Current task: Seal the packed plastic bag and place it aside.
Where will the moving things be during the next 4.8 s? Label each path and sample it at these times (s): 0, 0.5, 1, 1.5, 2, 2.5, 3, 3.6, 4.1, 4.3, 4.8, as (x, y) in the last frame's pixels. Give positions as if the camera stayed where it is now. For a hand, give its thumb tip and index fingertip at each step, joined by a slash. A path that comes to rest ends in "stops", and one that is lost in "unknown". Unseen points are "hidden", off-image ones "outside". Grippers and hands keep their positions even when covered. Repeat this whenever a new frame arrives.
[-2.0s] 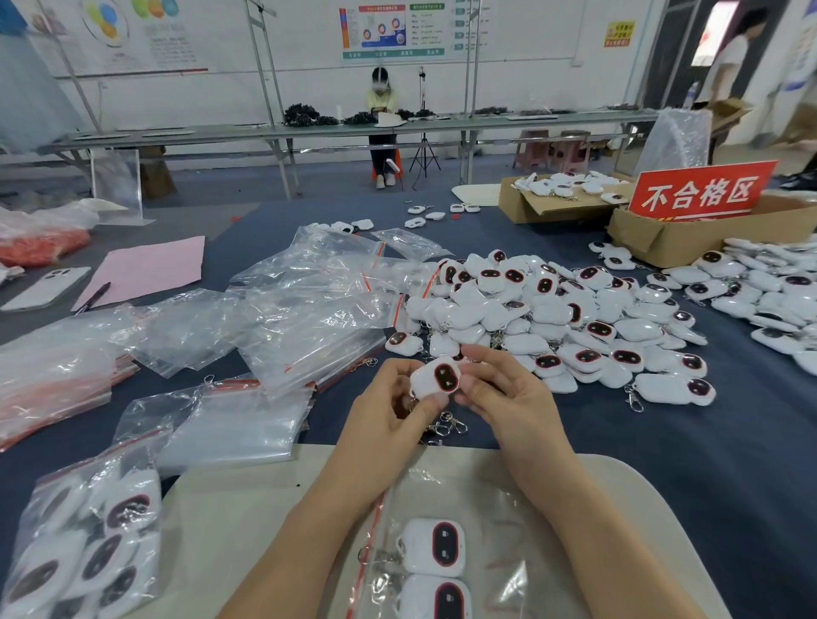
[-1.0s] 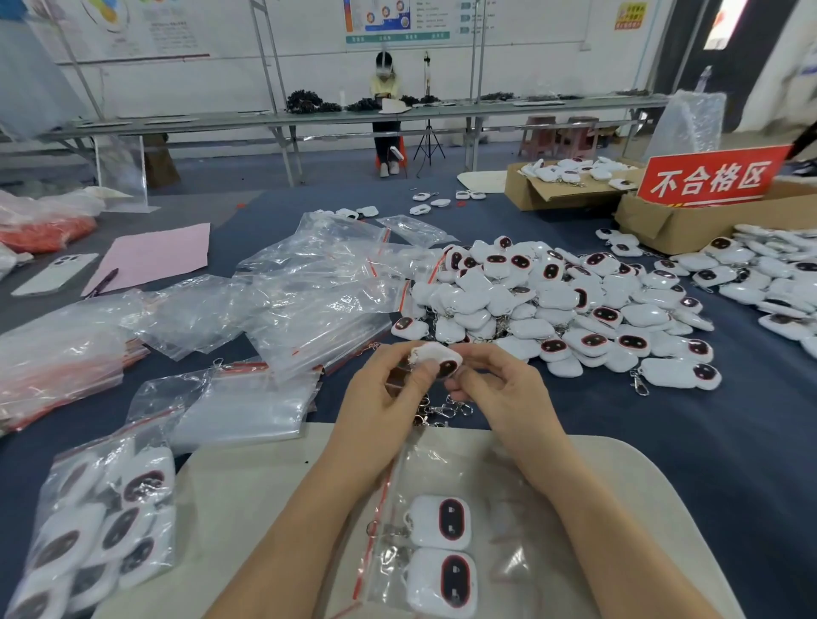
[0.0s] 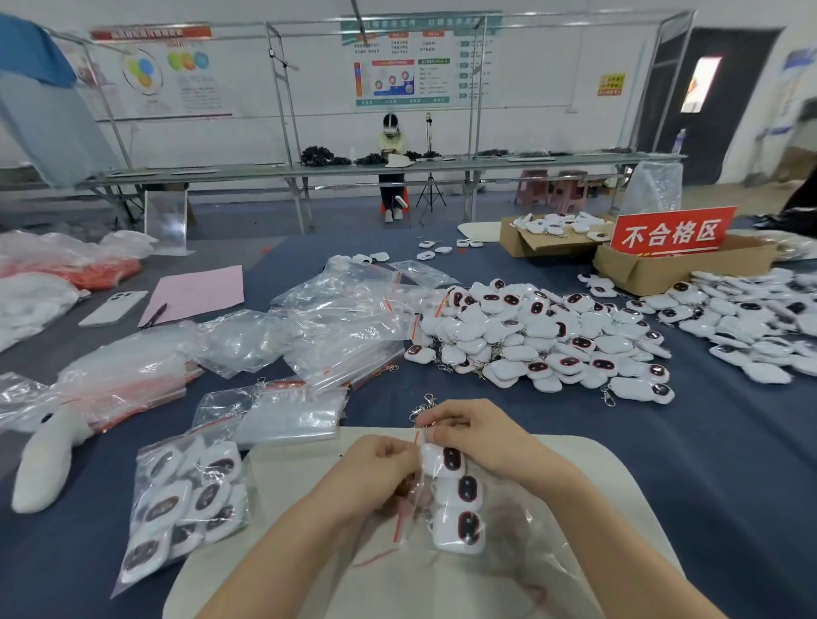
white key fob remote with dark red button panel: hidden hidden (497, 374) (448, 384) (436, 378) (436, 381) (437, 382) (439, 380) (437, 383) (436, 382) (426, 386)
clear zip bag with red seal strip: (483, 504) (460, 506) stops
left hand: (423, 459)/(428, 474) (392, 408)/(411, 416) (410, 379)/(426, 375) (444, 385)/(446, 370) (430, 378)/(434, 370) (428, 379)/(437, 374) (431, 379)/(439, 373) (440, 383)/(443, 370) (438, 391)/(438, 375) (441, 390)/(441, 363) (429, 393)/(421, 383)
right hand: (424, 432)/(413, 424) (461, 382)/(447, 375) (500, 376)/(500, 353) (444, 372)/(438, 375) (441, 376)/(430, 362) (443, 376)/(434, 370) (445, 376)/(437, 372) (446, 375)/(438, 375) (444, 379)/(436, 378) (442, 379)/(434, 374) (429, 396)/(432, 366)

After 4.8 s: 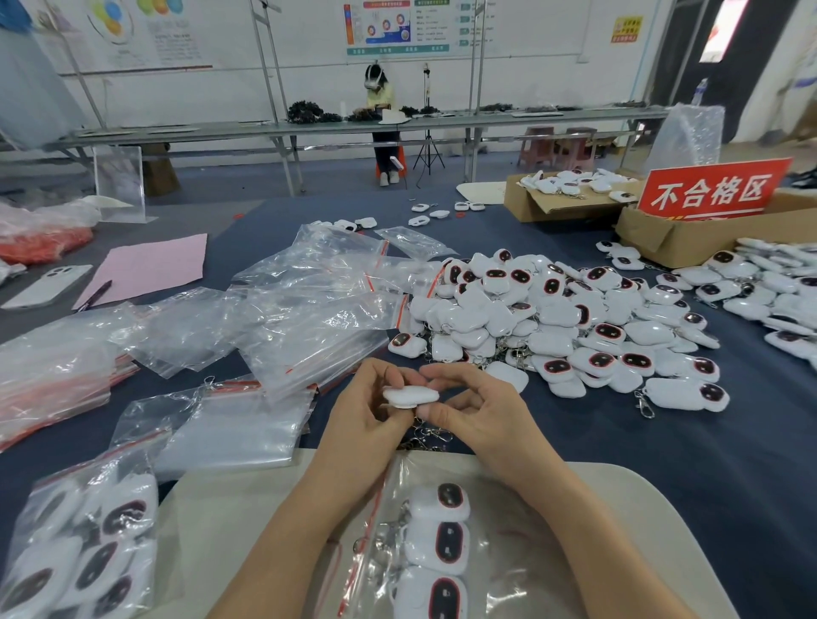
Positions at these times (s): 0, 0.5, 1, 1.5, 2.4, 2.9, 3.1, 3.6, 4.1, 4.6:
white key fob remote with dark red button panel: (411, 397) (431, 388) (432, 383) (421, 386) (353, 474) (414, 564) (433, 579) (439, 578) (453, 606) (453, 606)
clear zip bag with red seal strip: (452, 549) (452, 549) (452, 549) (452, 549) (452, 549) (471, 565) stops
left hand: (414, 405)/(403, 393) (418, 403)/(433, 378) (421, 395)/(422, 378) (409, 395)/(414, 379) (331, 463)/(346, 442) (380, 530)/(393, 552) (373, 533)/(407, 526) (411, 544)/(423, 498) (386, 452)/(404, 457) (467, 363)/(443, 330)
right hand: (416, 408)/(419, 370) (432, 397)/(434, 380) (442, 392)/(435, 372) (441, 389)/(438, 358) (415, 419)/(405, 405) (395, 449)/(383, 433) (396, 451)/(383, 434) (407, 432)/(392, 423) (443, 401)/(427, 389) (513, 364)/(500, 345)

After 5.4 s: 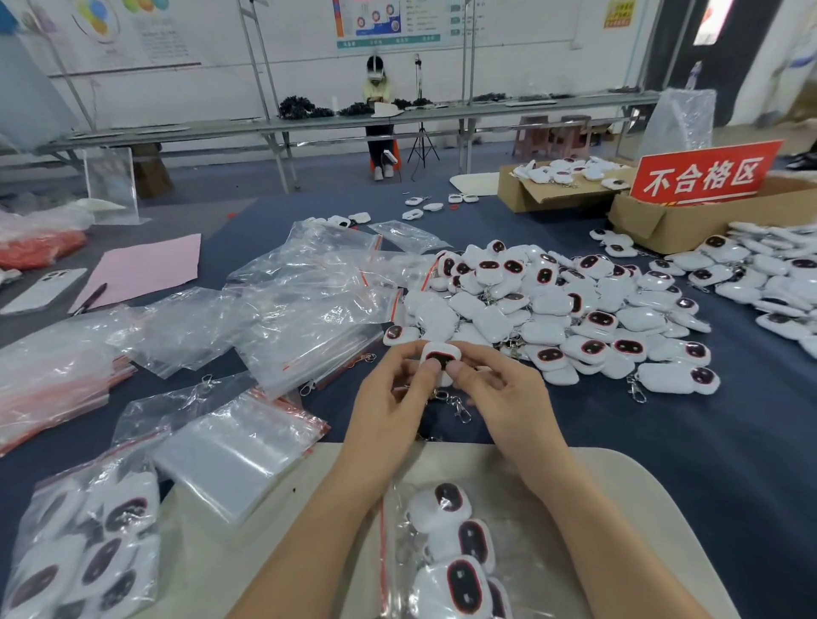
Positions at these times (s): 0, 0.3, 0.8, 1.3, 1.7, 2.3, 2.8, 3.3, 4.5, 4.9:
white key fob remote with dark red button panel: (439, 360) (432, 359) (437, 370) (441, 371) (441, 367) (439, 366) (420, 374) (426, 356) (431, 370) (431, 369)
left hand: (432, 362)/(440, 349) (422, 368)/(437, 358) (429, 364)/(440, 362) (424, 361)/(442, 365) (443, 378)/(446, 354) (444, 374)/(437, 330) (439, 385)/(416, 378) (438, 372)/(429, 354) (428, 379)/(425, 368) (435, 379)/(441, 363)
right hand: (450, 364)/(444, 345) (440, 373)/(436, 347) (442, 362)/(433, 347) (449, 357)/(441, 346) (447, 355)/(443, 345) (448, 357)/(438, 344) (433, 380)/(431, 349) (439, 370)/(438, 339) (435, 380)/(440, 349) (444, 375)/(443, 363)

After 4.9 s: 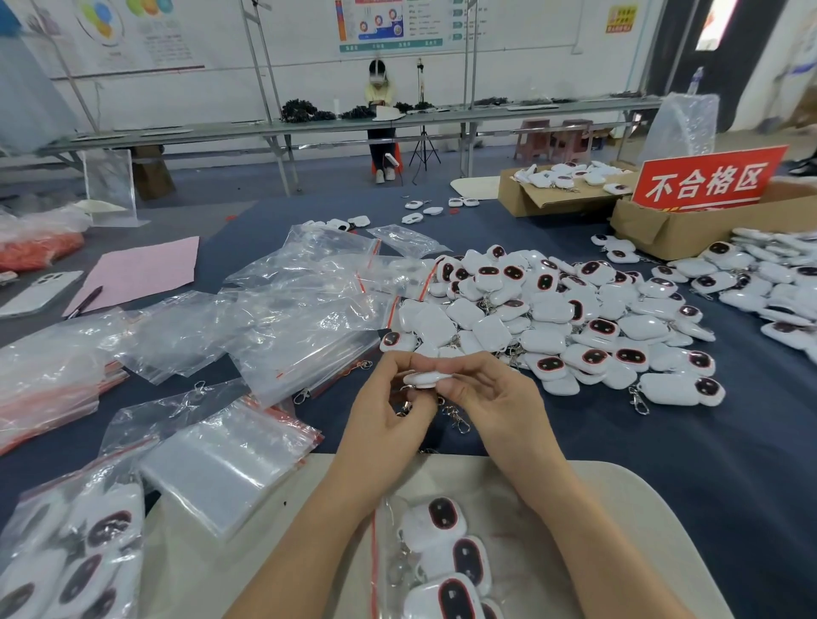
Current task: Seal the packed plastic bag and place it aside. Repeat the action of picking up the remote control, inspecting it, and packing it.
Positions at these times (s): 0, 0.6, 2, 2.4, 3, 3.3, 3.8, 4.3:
left hand: (431, 389)/(437, 372) (434, 383)/(432, 381) (430, 378)/(431, 370) (431, 372)/(425, 341) (426, 383)/(432, 378) (430, 386)/(429, 374) (425, 385)/(417, 347) (424, 380)/(424, 354)
right hand: (441, 385)/(440, 372) (444, 381)/(444, 377) (445, 376)/(443, 363) (444, 379)/(441, 354) (443, 385)/(451, 376) (446, 372)/(444, 365) (451, 377)/(454, 358) (455, 371)/(456, 355)

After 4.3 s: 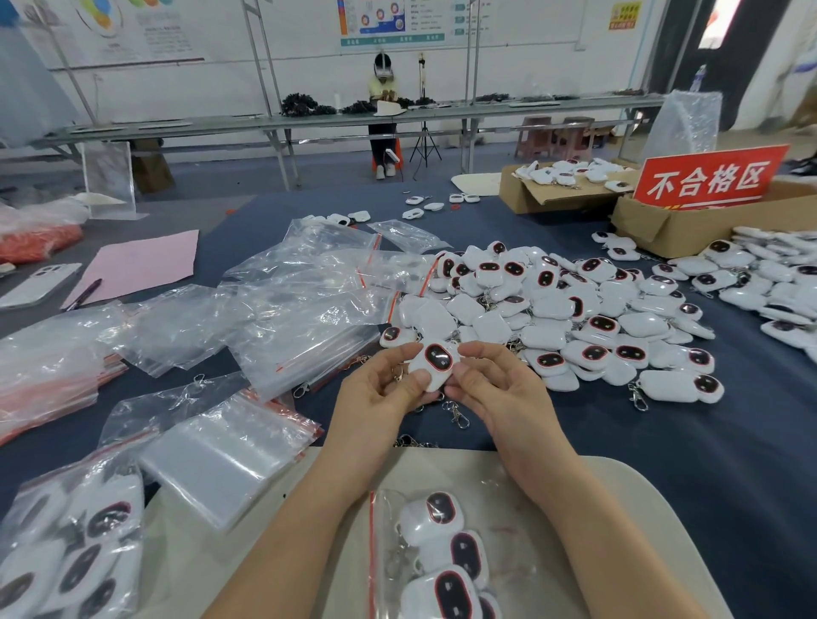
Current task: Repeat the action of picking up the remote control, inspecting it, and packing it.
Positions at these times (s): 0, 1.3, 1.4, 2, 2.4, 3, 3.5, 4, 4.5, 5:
white key fob remote with dark red button panel: (433, 364) (422, 534) (427, 533) (441, 537) stops
white key fob remote with dark red button panel: (397, 337) (397, 337) (397, 337) (397, 337) (397, 337) (414, 349) (431, 357) (432, 362) stops
clear zip bag with red seal strip: (463, 555) (475, 545) (476, 544) (475, 533) (466, 546) stops
left hand: (424, 375)/(424, 349) (396, 513)/(405, 549) (409, 508)/(405, 552) (361, 490)/(380, 480) (388, 400)/(398, 378) (408, 337)/(419, 345) (424, 351)/(435, 348) (425, 354)/(432, 365) (423, 348)/(440, 363) (439, 367)/(444, 346)
right hand: (455, 366)/(456, 351) (454, 479)/(413, 489) (456, 478)/(413, 486) (476, 412)/(448, 406) (505, 356)/(491, 343) (480, 343)/(468, 333) (439, 352)/(429, 341) (441, 351)/(432, 344) (448, 348)/(435, 348) (448, 349)/(434, 346)

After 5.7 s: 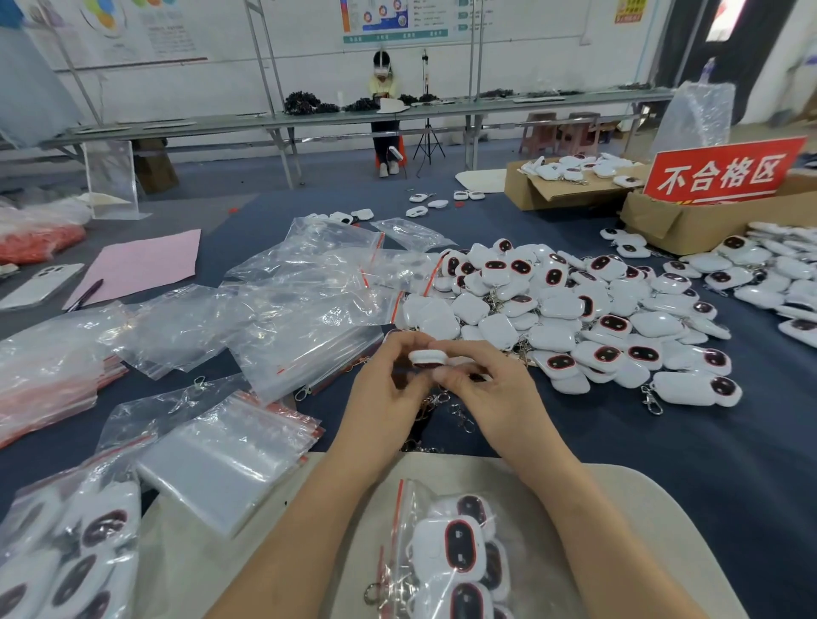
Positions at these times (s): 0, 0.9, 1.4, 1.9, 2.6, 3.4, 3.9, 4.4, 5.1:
white key fob remote with dark red button panel: (428, 357) (439, 348) (444, 355) (433, 360) (441, 360) (440, 357) (440, 361) (357, 438) outside
clear zip bag with red seal strip: (472, 554) (472, 554) (472, 554) (472, 554) (472, 554) (472, 554) (472, 554) (472, 554) (489, 541)
left hand: (435, 368)/(435, 345) (430, 354)/(436, 337) (439, 366)/(439, 346) (447, 370)/(435, 329) (438, 361)/(436, 343) (436, 363)/(428, 365) (424, 349)/(428, 350) (344, 429)/(343, 428) outside/(373, 568)
right hand: (434, 367)/(430, 342) (443, 358)/(451, 317) (460, 358)/(454, 345) (448, 369)/(444, 335) (461, 359)/(449, 340) (453, 362)/(455, 349) (462, 350)/(451, 333) (484, 328)/(478, 297) (394, 552)/(384, 496)

